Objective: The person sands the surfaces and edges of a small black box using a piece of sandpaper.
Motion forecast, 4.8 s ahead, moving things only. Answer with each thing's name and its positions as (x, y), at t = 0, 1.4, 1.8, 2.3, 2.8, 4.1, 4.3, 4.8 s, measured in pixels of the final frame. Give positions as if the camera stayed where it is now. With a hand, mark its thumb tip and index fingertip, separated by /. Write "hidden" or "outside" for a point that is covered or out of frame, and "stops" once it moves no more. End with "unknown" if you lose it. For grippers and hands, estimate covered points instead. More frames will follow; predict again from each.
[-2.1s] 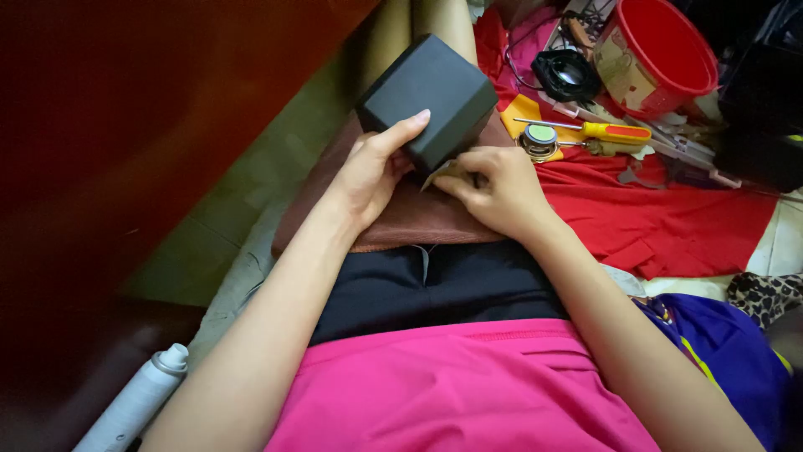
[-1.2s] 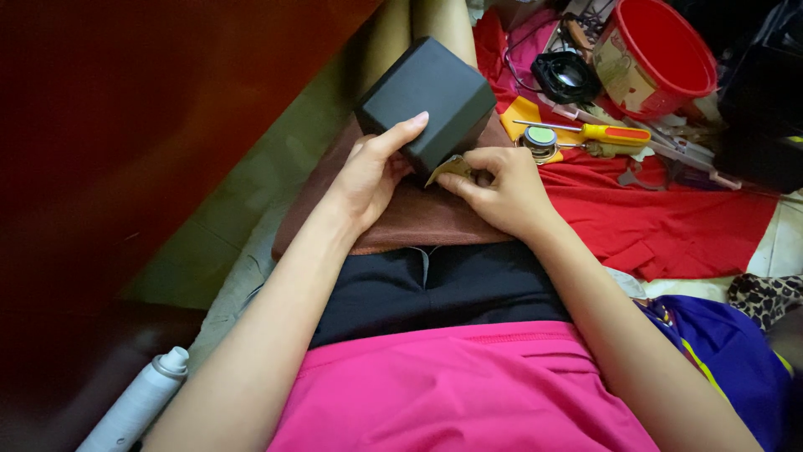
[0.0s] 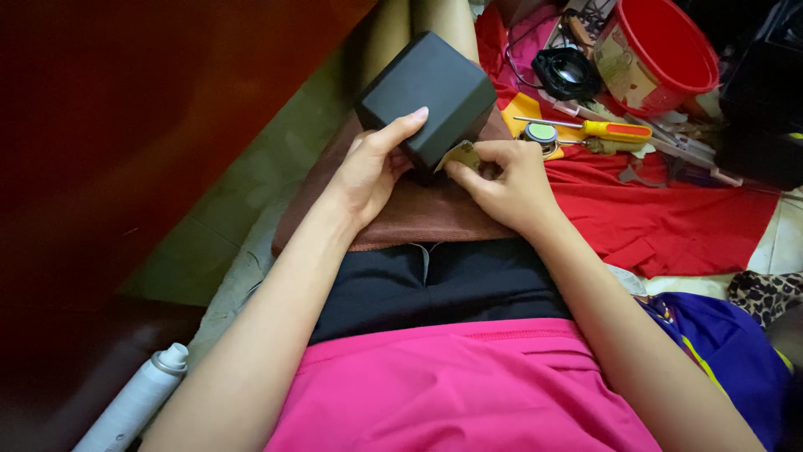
piece of sandpaper: (459, 156) (462, 147) (459, 153) (456, 159) (483, 136) (453, 141) (455, 136) (462, 135)
left hand: (434, 109)/(413, 124) (438, 99)/(403, 120) (436, 105)/(409, 126) (432, 109)/(413, 124) (438, 121)/(423, 112) (462, 178)/(448, 147) (462, 177)/(449, 147) (466, 186)/(446, 155)
right hand: (444, 169)/(477, 186) (448, 150)/(461, 176) (447, 157)/(459, 180) (445, 168)/(464, 182) (469, 140)/(490, 164) (444, 150)/(491, 182) (450, 149)/(491, 184) (459, 144)/(471, 176)

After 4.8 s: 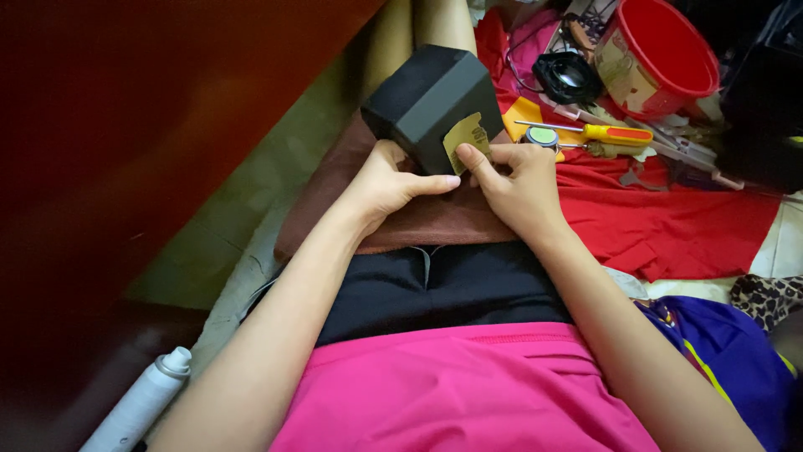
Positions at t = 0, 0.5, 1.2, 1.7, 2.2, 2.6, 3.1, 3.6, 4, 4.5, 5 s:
small black box: (432, 107) (426, 104) (419, 103) (415, 104) (419, 106) (420, 106) (402, 96) (414, 95) (423, 99) (425, 102) (435, 109)
piece of sandpaper: (465, 139) (462, 140) (456, 141) (440, 158) (450, 149) (465, 136) (443, 153) (464, 151) (447, 157) (458, 160) (467, 140)
left hand: (469, 189)/(449, 159) (466, 192)/(446, 160) (457, 197)/(443, 155) (454, 195)/(427, 159) (457, 190)/(428, 164) (453, 189)/(431, 161) (441, 177)/(419, 162) (433, 176)/(425, 169) (416, 179)/(402, 156) (415, 179)/(404, 152) (449, 192)/(431, 160)
right hand: (463, 148)/(474, 180) (458, 148)/(468, 180) (453, 148)/(466, 180) (436, 163)/(456, 187) (446, 155)/(459, 187) (459, 142)/(466, 179) (443, 157)/(489, 191) (463, 153)/(496, 192) (451, 164)/(471, 191) (456, 164)/(471, 191) (467, 150)/(477, 184)

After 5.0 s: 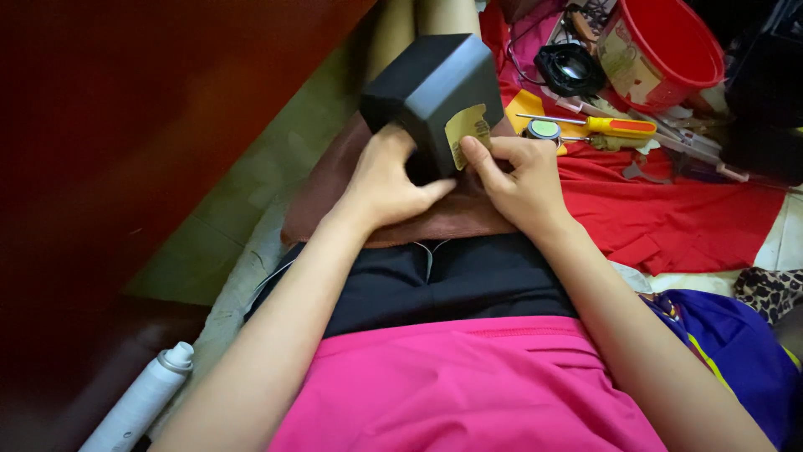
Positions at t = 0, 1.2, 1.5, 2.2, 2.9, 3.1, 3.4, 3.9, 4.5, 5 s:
small black box: (434, 100) (417, 99) stops
piece of sandpaper: (467, 132) (451, 149) (452, 146) (462, 134) (461, 137) (451, 148) (468, 139) (464, 144) (461, 121) (443, 148)
left hand: (449, 186)/(430, 153) (434, 164)/(419, 157) (436, 165)/(420, 163) (434, 166)/(419, 158) (439, 165)/(424, 156) (440, 166)/(423, 161) (442, 165)/(424, 159) (444, 167)/(426, 154) (445, 168)/(420, 154) (438, 168)/(419, 157)
right hand: (467, 142)/(477, 177) (455, 153)/(487, 184) (459, 154)/(489, 183) (474, 139)/(485, 170) (467, 150)/(488, 170) (456, 156)/(478, 174) (469, 150)/(489, 169) (467, 157)/(484, 171) (459, 128)/(460, 152) (446, 156)/(461, 179)

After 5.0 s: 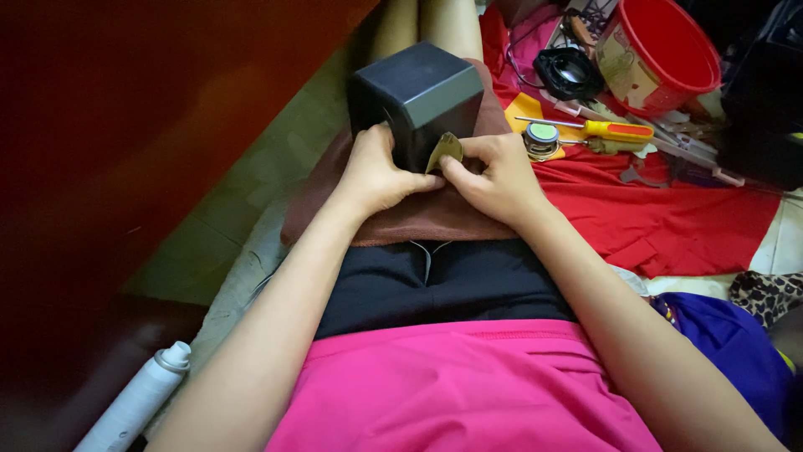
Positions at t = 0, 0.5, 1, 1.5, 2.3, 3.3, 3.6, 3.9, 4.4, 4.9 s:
piece of sandpaper: (444, 152) (438, 147) (455, 130) (438, 148) (466, 118) (457, 129) (469, 119) (444, 141) (441, 142) (436, 153)
left hand: (439, 171)/(420, 160) (436, 183)/(420, 137) (443, 172)/(421, 165) (445, 172)/(419, 163) (434, 186)/(420, 139) (434, 185)/(418, 138) (434, 187)/(417, 139) (440, 177)/(417, 166) (439, 176)/(415, 170) (439, 174)/(419, 162)
right hand: (446, 160)/(461, 182) (433, 154)/(445, 184) (442, 138)/(453, 173) (429, 156)/(445, 185) (460, 123)/(461, 167) (449, 135)/(457, 171) (461, 125)/(462, 167) (435, 150)/(448, 179) (433, 152)/(447, 178) (428, 161)/(444, 182)

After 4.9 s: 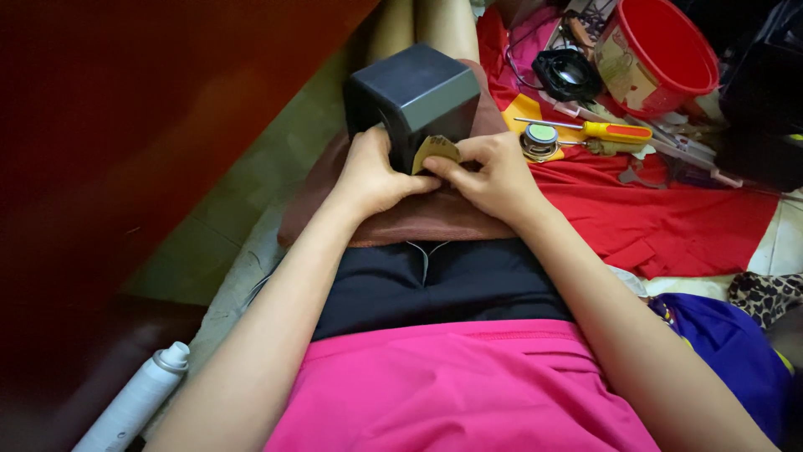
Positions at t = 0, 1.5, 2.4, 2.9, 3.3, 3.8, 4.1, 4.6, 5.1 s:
piece of sandpaper: (435, 152) (455, 130) (460, 125) (447, 138) (438, 162) (451, 167) (455, 160) (460, 156) (463, 148)
left hand: (439, 174)/(419, 161) (430, 185)/(415, 138) (431, 183)/(414, 144) (440, 171)/(420, 164) (432, 186)/(414, 147) (427, 177)/(411, 119) (409, 190)/(416, 151) (378, 182)/(419, 156) (373, 185)/(410, 157)
right hand: (428, 161)/(444, 181) (446, 141)/(453, 172) (448, 135)/(455, 169) (436, 152)/(449, 180) (434, 178)/(459, 191) (442, 180)/(475, 204) (447, 169)/(463, 201) (448, 160)/(457, 197) (456, 154)/(457, 192)

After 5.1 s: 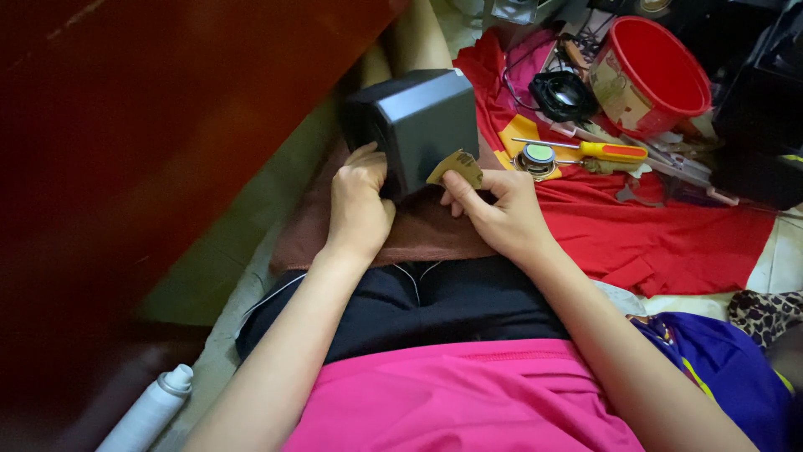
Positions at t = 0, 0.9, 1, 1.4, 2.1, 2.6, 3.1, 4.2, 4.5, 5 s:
piece of sandpaper: (455, 168) (439, 115) (442, 147) (413, 175) (425, 164) (430, 157) (438, 152) (421, 166) (428, 158) (423, 164)
left hand: (369, 203)/(405, 176) (380, 195)/(392, 172) (379, 192)/(390, 173) (388, 195)/(394, 178) (385, 192)/(390, 181) (386, 193)/(391, 180) (386, 191)/(394, 178) (386, 192)/(392, 182) stops
right hand: (448, 174)/(450, 210) (449, 114)/(438, 169) (446, 133)/(448, 184) (414, 169)/(422, 211) (429, 152)/(443, 198) (432, 145)/(437, 189) (437, 139)/(439, 185) (417, 157)/(419, 197) (428, 151)/(426, 188) (419, 151)/(419, 192)

